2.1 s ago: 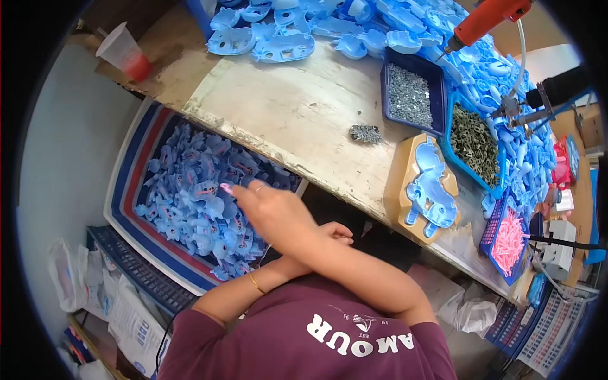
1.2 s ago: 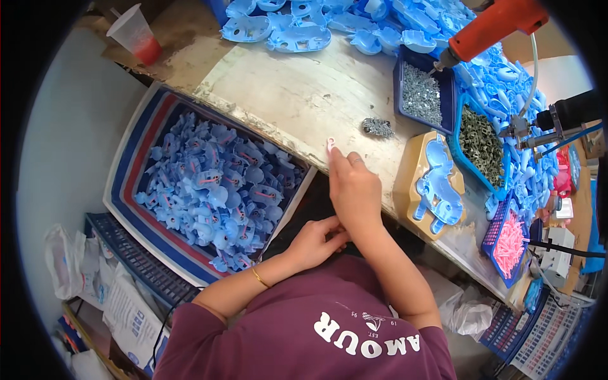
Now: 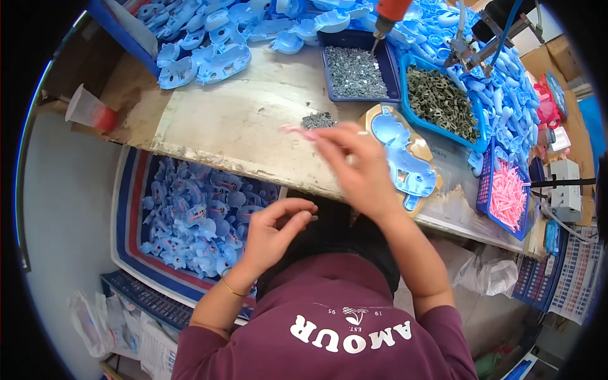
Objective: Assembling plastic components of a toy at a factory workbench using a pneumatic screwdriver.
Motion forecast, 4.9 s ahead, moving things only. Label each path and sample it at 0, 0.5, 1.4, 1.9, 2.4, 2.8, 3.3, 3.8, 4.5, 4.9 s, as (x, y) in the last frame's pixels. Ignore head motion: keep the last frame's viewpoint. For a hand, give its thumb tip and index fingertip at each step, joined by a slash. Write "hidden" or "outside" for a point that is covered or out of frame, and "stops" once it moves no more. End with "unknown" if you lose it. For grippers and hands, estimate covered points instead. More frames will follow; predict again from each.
pink plastic lever: (302, 132) (404, 143) (387, 156) (394, 158) (405, 164) (393, 170) (391, 171) (402, 172) (408, 174) (408, 174)
orange power screwdriver: (392, 9) (392, 9) (392, 9) (392, 9) (392, 9) (392, 9) (392, 9) (392, 9) outside (432, 21)
olive plastic link: (313, 218) (338, 190) (384, 140) (394, 146) (404, 153) (393, 159) hidden hidden (393, 159) (393, 159)
left hand: (306, 214)/(310, 206) (310, 157)/(308, 154) (372, 130)/(372, 131) (383, 138)/(383, 140) (395, 145)/(393, 153) (377, 140)/(380, 133) (373, 195)/(389, 175) (372, 196)/(388, 174) (350, 95)/(353, 89) (350, 97)/(348, 91)
right hand: (320, 144)/(313, 135) (407, 160)/(398, 151) (396, 168)/(389, 162) (402, 168)/(400, 162) (405, 169)/(410, 161) (394, 174)/(398, 170) (396, 176)/(397, 167) (415, 182)/(420, 180) outside (407, 25)/(412, 5)

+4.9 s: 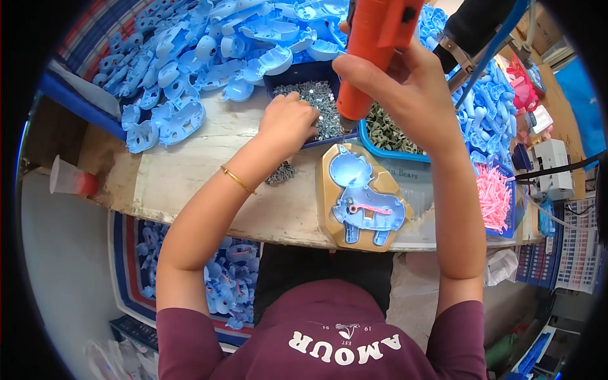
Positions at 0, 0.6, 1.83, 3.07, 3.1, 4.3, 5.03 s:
orange power screwdriver: (375, 43) (374, 115) (467, 148) (486, 158) (485, 158) (467, 146) (312, 16)
left hand: (309, 134)/(306, 128) (321, 128)/(316, 126) (372, 228)/(375, 213) (388, 223)/(385, 214) (388, 223)/(386, 214) (374, 228)/(373, 211) (341, 237)/(357, 216)
right hand: (337, 68)/(347, 32) (366, 86)/(359, 73) (420, 170)/(418, 146) (426, 191)/(426, 154) (426, 192)/(425, 155) (417, 163)/(420, 154) unknown

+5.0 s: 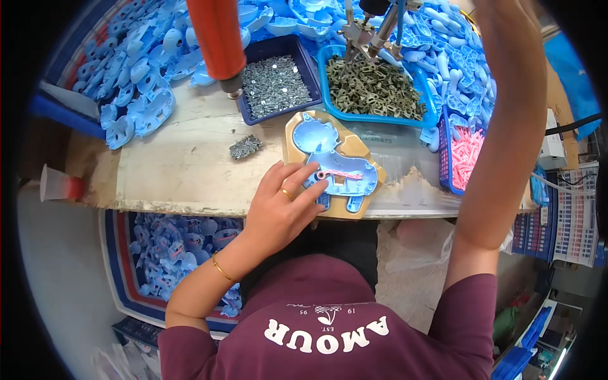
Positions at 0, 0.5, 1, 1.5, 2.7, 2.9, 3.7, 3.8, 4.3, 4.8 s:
pink plastic lever: (340, 174) (340, 174) (340, 174) (333, 198) hidden hidden hidden hidden hidden hidden
blue toy body shell: (333, 163) (333, 163) (333, 163) (326, 186) hidden hidden hidden hidden hidden hidden
black pneumatic screwdriver: hidden (404, 75) (390, 80) (449, 13) (388, 0) stops
blue toy leg piece: hidden hidden hidden hidden (456, 91) (394, 157) (359, 193) stops
blue toy leg piece: hidden hidden hidden hidden hidden hidden hidden (428, 52) (356, 167) (320, 193)
left hand: (312, 208)/(323, 184) (318, 205)/(325, 183) (319, 203)/(325, 184) (292, 221)/(292, 210) (353, 211)/(362, 187) (373, 195)/(383, 151) (347, 219)/(353, 197) (353, 221)/(359, 198) (346, 216)/(357, 197) (316, 224)/(325, 214)

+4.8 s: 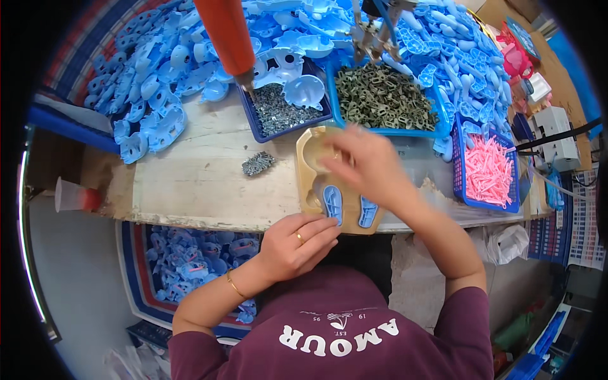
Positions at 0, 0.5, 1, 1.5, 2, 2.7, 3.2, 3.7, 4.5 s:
blue toy body shell: (287, 78) (303, 71) (354, 206) (346, 176) (352, 182) (345, 175) stops
olive plastic link: hidden hidden hidden hidden hidden hidden (381, 142) (356, 187) (355, 176)
left hand: (329, 240)/(338, 230) (320, 234)/(328, 225) (334, 256)/(345, 251) (337, 226)/(349, 212) (358, 210)/(362, 173) (355, 213)/(362, 176) (365, 195)/(371, 152) (351, 193)/(355, 182) (344, 170)/(343, 175)
right hand: (323, 161)/(328, 139) (361, 58)/(360, 52) (335, 166)/(324, 161) (376, 216)/(372, 173) (375, 215)/(372, 174) (400, 103)/(400, 98) (392, 138)/(387, 132) (491, 168)/(492, 161) (455, 159)/(456, 153)

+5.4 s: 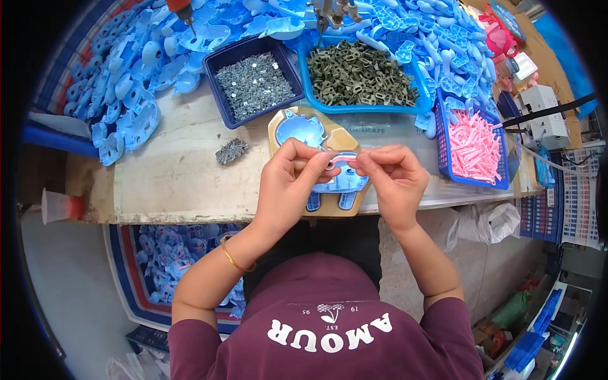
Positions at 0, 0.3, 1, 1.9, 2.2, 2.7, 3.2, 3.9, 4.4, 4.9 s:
orange power screwdriver: (180, 6) (180, 6) (180, 6) (180, 6) (180, 6) (180, 6) (196, 11) (267, 6) (331, 17) (357, 38)
olive plastic link: (328, 155) (325, 163) (314, 167) hidden hidden hidden (306, 168) (306, 168) (306, 168) hidden
pink plastic lever: (344, 159) (340, 166) (322, 177) (313, 172) (331, 173) stops
left hand: (323, 155)/(323, 158) (316, 154)/(316, 161) (303, 158)/(306, 156) (308, 198)/(310, 177) (307, 199)/(311, 177) (304, 196)/(310, 174) (260, 136)/(257, 123) (257, 103)/(249, 104) (305, 148)/(289, 140) (318, 165)/(305, 159)
right hand: (363, 159)/(370, 158) (360, 163)/(368, 162) (327, 183)/(329, 171) (322, 176)/(322, 169) (346, 179)/(348, 170) (346, 173)/(348, 167) outside (216, 21)/outside (241, 65)/(246, 34) (272, 93)/(271, 55)

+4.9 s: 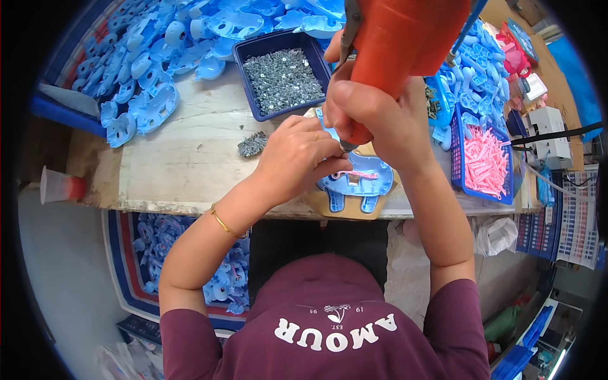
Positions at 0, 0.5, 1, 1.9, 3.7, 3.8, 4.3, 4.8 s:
orange power screwdriver: (399, 47) (454, 98) (450, 104) outside stops
blue toy body shell: (356, 171) (356, 171) (356, 171) (356, 171) (179, 264) (167, 266) hidden hidden
pink plastic lever: (357, 174) (357, 174) (357, 174) (357, 174) (173, 264) (173, 264) hidden hidden
blue toy leg piece: hidden hidden hidden hidden hidden hidden (404, 117) (369, 185)
left hand: (345, 165)/(332, 158) (356, 199)/(356, 175) (354, 196)/(354, 179) (328, 199)/(335, 181) (165, 286)/(155, 262) (159, 287)/(149, 258) (322, 206)/(354, 174) (357, 215)/(377, 199)
right hand: (333, 89)/(328, 51) (400, 125)/(394, 98) (394, 125)/(398, 110) unknown

